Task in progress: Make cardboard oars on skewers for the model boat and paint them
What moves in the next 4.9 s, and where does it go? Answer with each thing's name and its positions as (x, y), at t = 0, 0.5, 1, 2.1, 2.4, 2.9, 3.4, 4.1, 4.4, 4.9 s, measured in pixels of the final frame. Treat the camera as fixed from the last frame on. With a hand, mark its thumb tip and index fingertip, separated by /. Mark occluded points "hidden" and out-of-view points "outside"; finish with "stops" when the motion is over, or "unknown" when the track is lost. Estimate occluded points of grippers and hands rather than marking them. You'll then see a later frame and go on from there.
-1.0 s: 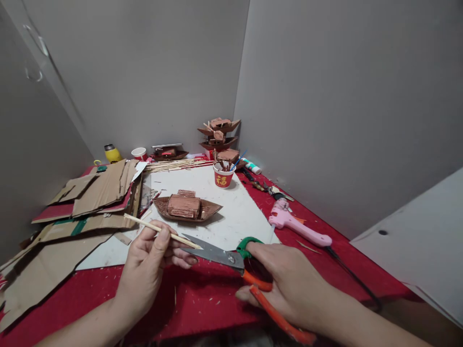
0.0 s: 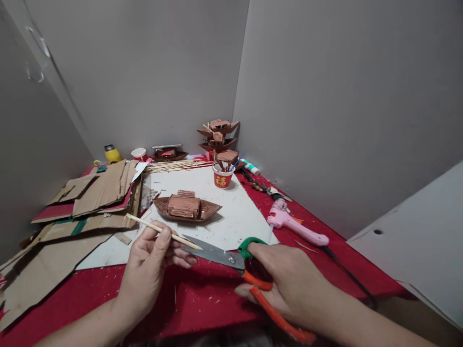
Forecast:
pale wooden stick: (164, 231) (165, 233) (164, 233) (166, 231) (168, 231) (168, 234) (174, 239) (169, 236) (168, 236) (165, 234)
left hand: (175, 230)/(173, 237) (174, 232)/(174, 238) (175, 232)/(174, 237) (159, 220)/(162, 223) (156, 217)/(157, 226) (155, 219)/(158, 229) (159, 222)/(163, 232) (154, 221)/(159, 229) stops
right hand: (236, 288)/(257, 273) (237, 290)/(258, 278) (240, 289)/(260, 282) (238, 288)/(259, 278) (240, 285)/(263, 275) (236, 286)/(258, 275) (240, 284)/(261, 281) (241, 280)/(263, 271) (242, 281)/(263, 272) (237, 288)/(257, 270)

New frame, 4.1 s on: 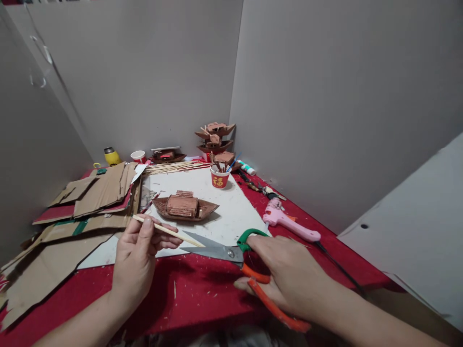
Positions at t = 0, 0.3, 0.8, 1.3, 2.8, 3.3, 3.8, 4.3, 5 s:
pale wooden stick: (169, 231) (167, 232) (164, 231) (169, 263) (177, 262) (188, 266) (204, 240) (186, 244) (193, 261)
scissors with green and orange handles: (242, 259) (241, 258) (239, 260) (242, 252) (231, 228) (224, 220) (256, 218) (225, 231) (228, 256)
left hand: (154, 218)/(158, 225) (154, 219)/(158, 226) (156, 220)/(158, 226) (163, 221)/(169, 234) (189, 239)/(194, 257) (201, 258)/(207, 281) (180, 230)/(182, 234) (180, 232)/(185, 233) (183, 244)/(185, 247)
right hand: (238, 274)/(258, 265) (238, 275)/(258, 266) (233, 281)/(253, 265) (233, 272)/(255, 262) (217, 244)/(224, 253) (207, 239)/(211, 241) (230, 236)/(232, 240) (208, 254)/(209, 261) (224, 281)/(240, 272)

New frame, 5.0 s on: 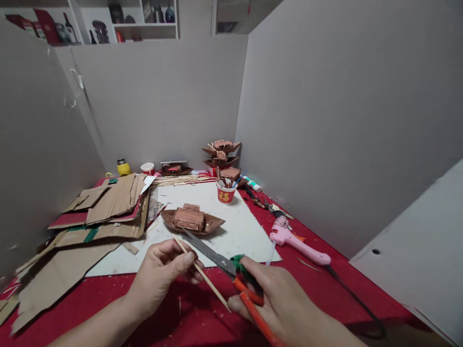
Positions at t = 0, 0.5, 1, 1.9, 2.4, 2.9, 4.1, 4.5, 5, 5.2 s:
pale wooden stick: (203, 274) (205, 279) (208, 280) (206, 272) (202, 266) (194, 253) (170, 226) stops
scissors with green and orange handles: (235, 273) (229, 271) (232, 275) (230, 273) (226, 274) (238, 264) (231, 248) (231, 248) (231, 251) (231, 252)
left hand: (193, 256)/(194, 259) (204, 263)/(204, 266) (206, 268)/(206, 271) (203, 262)/(203, 262) (202, 260)/(203, 260) (180, 239)/(181, 237) (165, 219)/(163, 223) stops
right hand: (231, 299)/(247, 290) (225, 294)/(243, 282) (230, 293)/(248, 288) (225, 286)/(244, 285) (220, 287)/(242, 286) (230, 281)/(252, 277) (230, 257)/(241, 248) (230, 256)/(240, 247) (229, 262)/(245, 254) (229, 265)/(246, 256)

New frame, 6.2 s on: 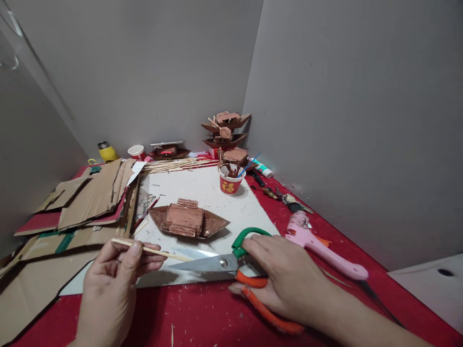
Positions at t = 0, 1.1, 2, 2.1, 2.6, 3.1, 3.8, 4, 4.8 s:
pale wooden stick: (153, 251) (150, 247) (151, 249) (150, 249) (150, 250) (151, 250) (150, 251) (142, 283) (146, 302)
scissors with green and orange handles: (236, 266) (235, 271) (234, 276) (235, 275) (235, 277) (235, 278) stops
left hand: (142, 241)/(141, 249) (143, 238)/(140, 245) (145, 241)/(142, 246) (146, 242)/(144, 247) (146, 243)/(145, 247) (147, 242)/(144, 245) (149, 245)/(146, 248) (144, 239)/(142, 241) (147, 233)/(149, 236)
right hand: (232, 286)/(249, 266) (232, 294)/(253, 280) (233, 300)/(253, 285) (233, 298)/(253, 283) (234, 297)/(254, 283) (231, 301)/(253, 285) (229, 308)/(251, 286) (232, 306)/(255, 290) (229, 308)/(255, 297)

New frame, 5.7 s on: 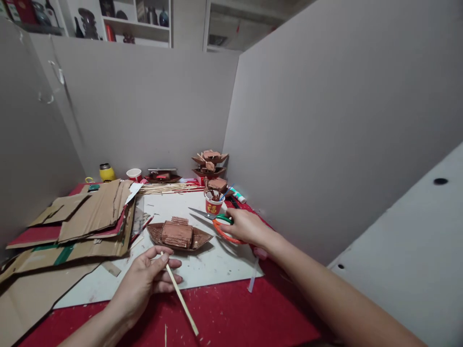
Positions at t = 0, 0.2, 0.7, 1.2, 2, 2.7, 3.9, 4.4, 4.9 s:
pale wooden stick: (179, 293) (173, 286) (182, 287) (197, 233) (205, 239) (203, 237) (219, 219) hidden hidden
black smartphone: (162, 170) (162, 170) (162, 170) (162, 170) (162, 170) (162, 170) (162, 170) (165, 165) (168, 160)
left hand: (173, 252)/(169, 253) (169, 249)/(165, 252) (172, 252)/(169, 248) (177, 237)/(170, 248) (208, 240)/(208, 263) (201, 235)/(205, 261) (164, 162)/(164, 165) unknown
right hand: (219, 224)/(226, 222) (216, 227)/(217, 222) (184, 299)/(189, 312) (208, 227)/(206, 229) (207, 224)/(204, 236) (205, 230)/(204, 241) (226, 205)/(222, 219) unknown

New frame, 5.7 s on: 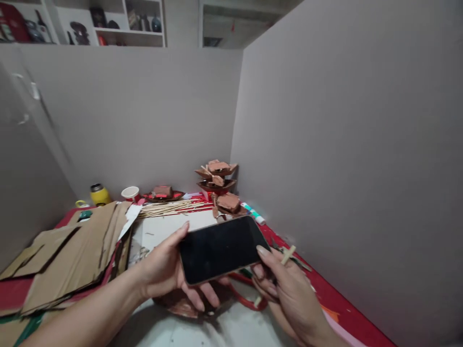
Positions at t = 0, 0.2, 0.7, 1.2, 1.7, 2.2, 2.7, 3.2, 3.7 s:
pale wooden stick: (273, 276) (275, 274) (276, 276) (276, 275) (273, 279) (275, 280) (271, 281) (275, 288) (284, 302)
black smartphone: (223, 250) (224, 258) (227, 278) (227, 282) (227, 281) (226, 282) (225, 281) (227, 292) (231, 304)
left hand: (187, 223)/(225, 261) (186, 226)/(235, 279) (206, 248)/(256, 291) (213, 261)/(266, 309) (205, 254)/(260, 297) (204, 255)/(254, 297) (200, 251)/(253, 296) (201, 254)/(261, 315) (204, 264)/(270, 323)
right hand: (257, 247)/(259, 265) (254, 250)/(260, 273) (260, 259)/(248, 259) (260, 264)/(255, 278) (257, 266)/(248, 272) (257, 267)/(249, 275) (253, 268)/(245, 277) (253, 278)/(238, 268) (261, 291)/(246, 282)

